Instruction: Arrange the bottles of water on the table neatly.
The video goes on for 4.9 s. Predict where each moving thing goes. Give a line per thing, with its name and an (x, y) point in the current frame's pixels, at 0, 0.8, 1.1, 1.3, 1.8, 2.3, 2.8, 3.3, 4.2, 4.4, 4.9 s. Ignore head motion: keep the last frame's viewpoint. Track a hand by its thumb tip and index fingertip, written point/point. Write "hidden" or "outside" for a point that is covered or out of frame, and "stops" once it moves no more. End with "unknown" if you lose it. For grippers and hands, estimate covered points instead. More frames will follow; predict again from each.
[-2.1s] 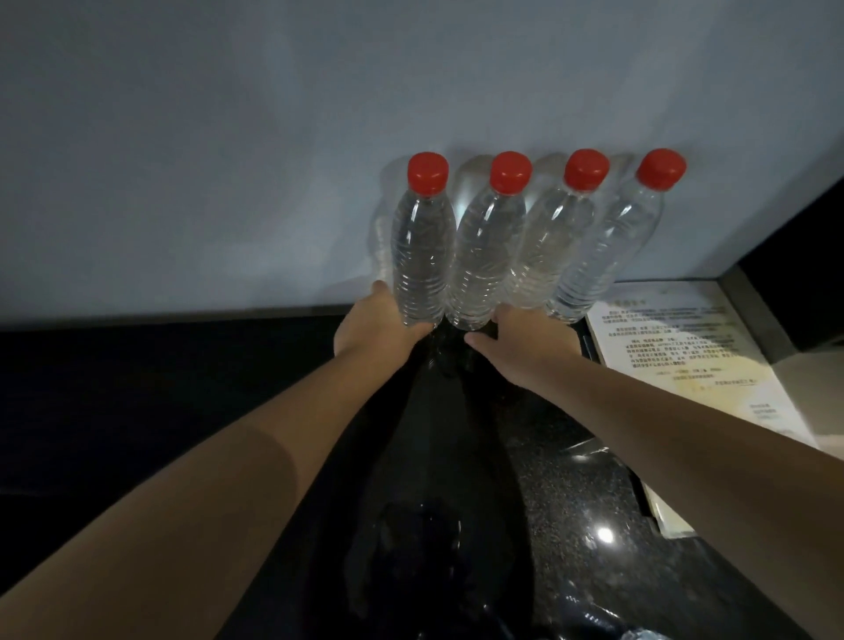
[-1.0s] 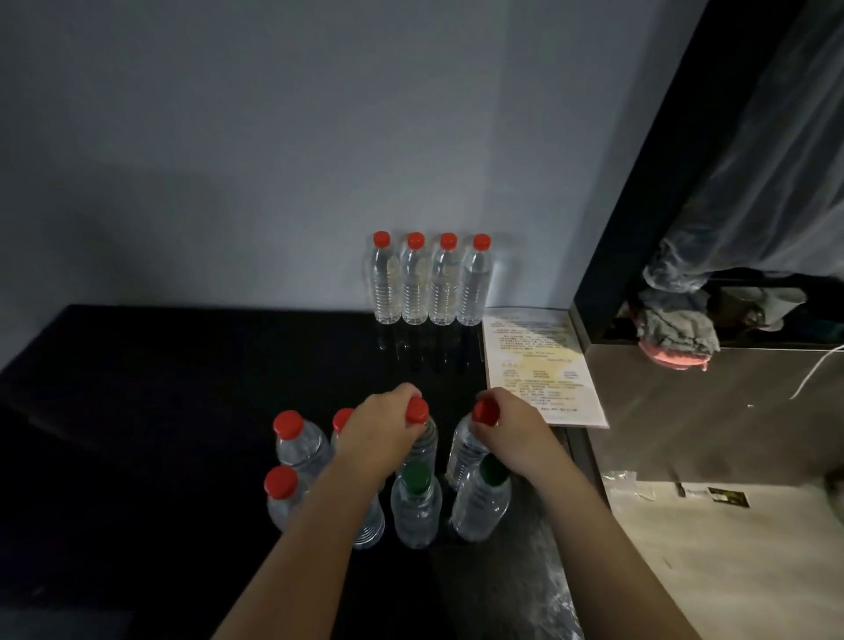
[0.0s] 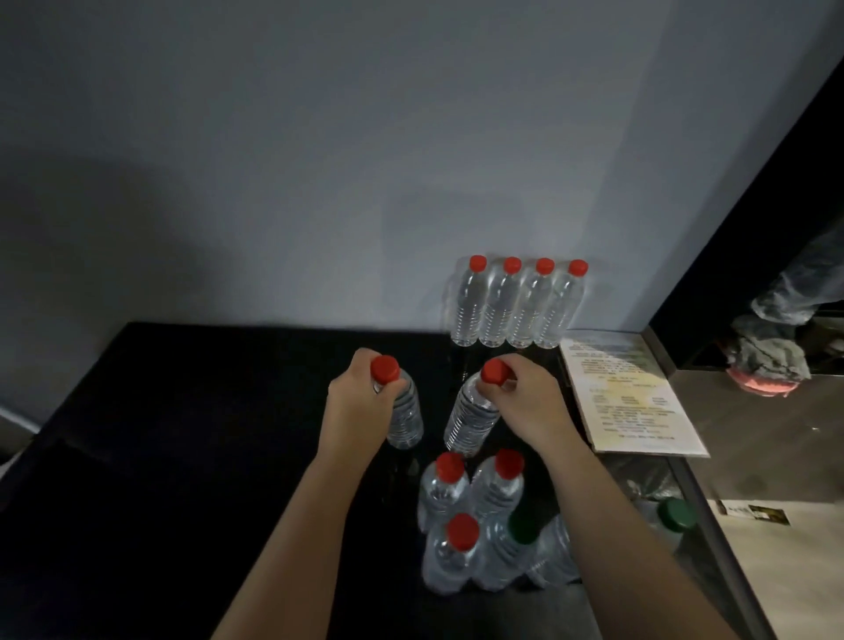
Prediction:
red-capped water bottle: (401, 406) (368, 434) (368, 429) (370, 428) (389, 347) (408, 308) (409, 311) (413, 301) stops
red-capped water bottle: (475, 409) (426, 428) (431, 425) (431, 422) (428, 344) (433, 302) (439, 305) stops
left hand: (400, 378)/(392, 370) (376, 420)/(368, 400) (386, 435)/(367, 398) (390, 448)/(365, 407) (403, 360)/(384, 329) (423, 321)/(404, 296) (420, 344)/(398, 326) (417, 342)/(408, 329) (419, 345)/(398, 320) (425, 359)/(408, 334) (458, 454)/(449, 425)
right hand: (477, 385)/(482, 372) (433, 412)/(438, 402) (435, 419)/(436, 396) (432, 421)/(428, 395) (428, 337)/(430, 322) (431, 288)/(436, 287) (435, 331)/(451, 331) (436, 338)/(443, 353) (436, 350)/(450, 356) (443, 364)/(458, 366) (473, 443)/(479, 421)

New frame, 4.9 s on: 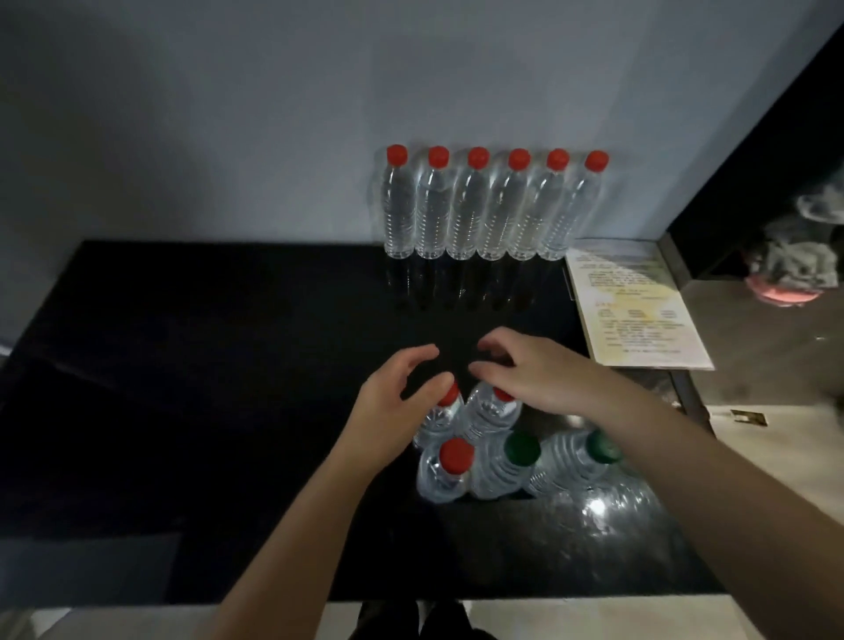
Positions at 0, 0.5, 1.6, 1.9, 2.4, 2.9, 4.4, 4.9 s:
red-capped water bottle: (439, 416) (431, 397) (265, 369) (263, 368) (286, 379) (292, 319) (324, 223) (330, 212)
red-capped water bottle: (489, 410) (484, 398) (314, 371) (311, 368) (342, 374) (348, 308) (364, 224) (368, 213)
left hand: (447, 377)/(439, 345) (450, 404)/(445, 377) (253, 351)/(248, 331) (258, 361)/(246, 334) (290, 404)/(266, 367) (296, 354)/(281, 327) (340, 266)/(324, 242) (343, 259)/(330, 239)
right hand: (465, 364)/(473, 340) (483, 393)/(489, 379) (294, 348)/(303, 333) (285, 358)/(303, 329) (310, 407)/(337, 363) (310, 337)/(338, 314) (347, 267)/(373, 250) (356, 260)/(382, 252)

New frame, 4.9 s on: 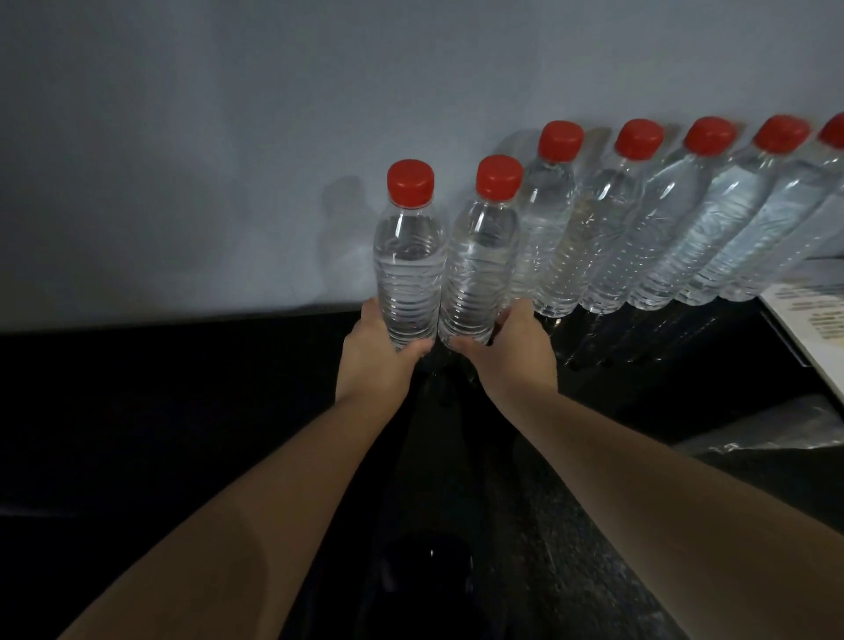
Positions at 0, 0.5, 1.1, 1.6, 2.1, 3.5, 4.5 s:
red-capped water bottle: (409, 257) (401, 225) (403, 237) stops
red-capped water bottle: (480, 255) (467, 225) (468, 237) stops
left hand: (431, 337)/(401, 302) (424, 305)/(390, 274) (424, 327)/(360, 283) (657, 476)/(544, 355) unknown
right hand: (451, 336)/(492, 318) (449, 309)/(474, 318) (446, 333)/(481, 311) (718, 478)/(695, 367) unknown

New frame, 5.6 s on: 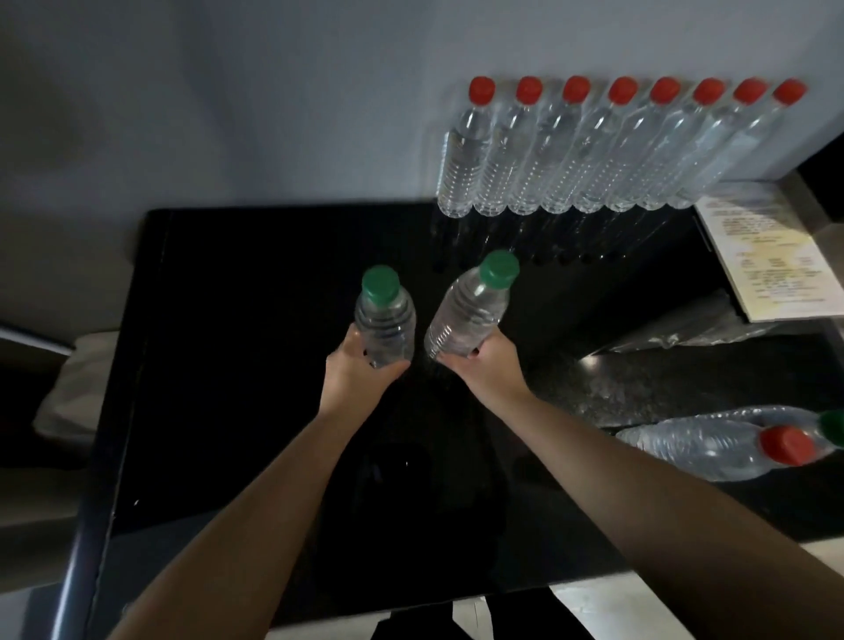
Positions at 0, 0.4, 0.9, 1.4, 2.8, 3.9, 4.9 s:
red-capped water bottle: (712, 447) (712, 447) (712, 447) (712, 447) (712, 447) (656, 457) (326, 376)
green-capped water bottle: (804, 428) (804, 428) (804, 428) (804, 428) (804, 428) (741, 460) (404, 373)
green-capped water bottle: (385, 317) (361, 191) (381, 165) (383, 162) (384, 155) stops
green-capped water bottle: (470, 307) (455, 183) (430, 168) (430, 166) (426, 156) stops
left hand: (407, 363)/(381, 334) (388, 244)/(362, 222) (399, 222)/(378, 200) (401, 224)/(378, 203) (501, 295)/(449, 257) (712, 451)/(700, 426) (332, 365)/(321, 337)
right hand: (432, 354)/(450, 329) (421, 233)/(444, 210) (408, 222)/(430, 199) (414, 226)/(438, 221) (568, 298)/(564, 254) (738, 442)/(741, 410) (386, 363)/(398, 332)

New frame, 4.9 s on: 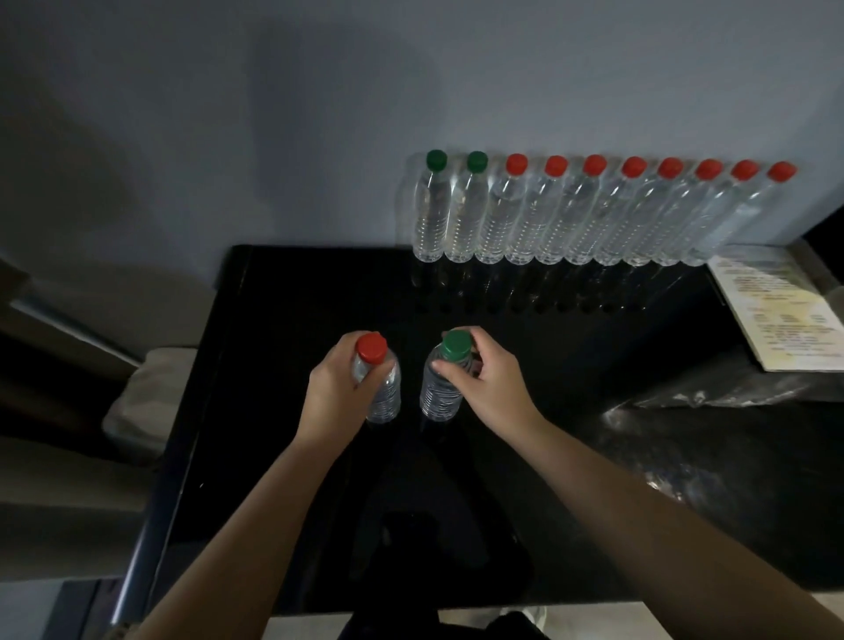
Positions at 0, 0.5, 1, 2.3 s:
red-capped water bottle: (378, 379) (378, 378) (360, 248) (359, 219)
green-capped water bottle: (446, 377) (447, 373) (410, 251) (397, 218)
left hand: (390, 364)/(384, 340) (400, 407)/(371, 370) (375, 281)/(351, 261) (370, 256)/(348, 245)
right hand: (433, 366)/(443, 343) (422, 406)/(443, 368) (389, 281)/(411, 263) (403, 263)/(408, 265)

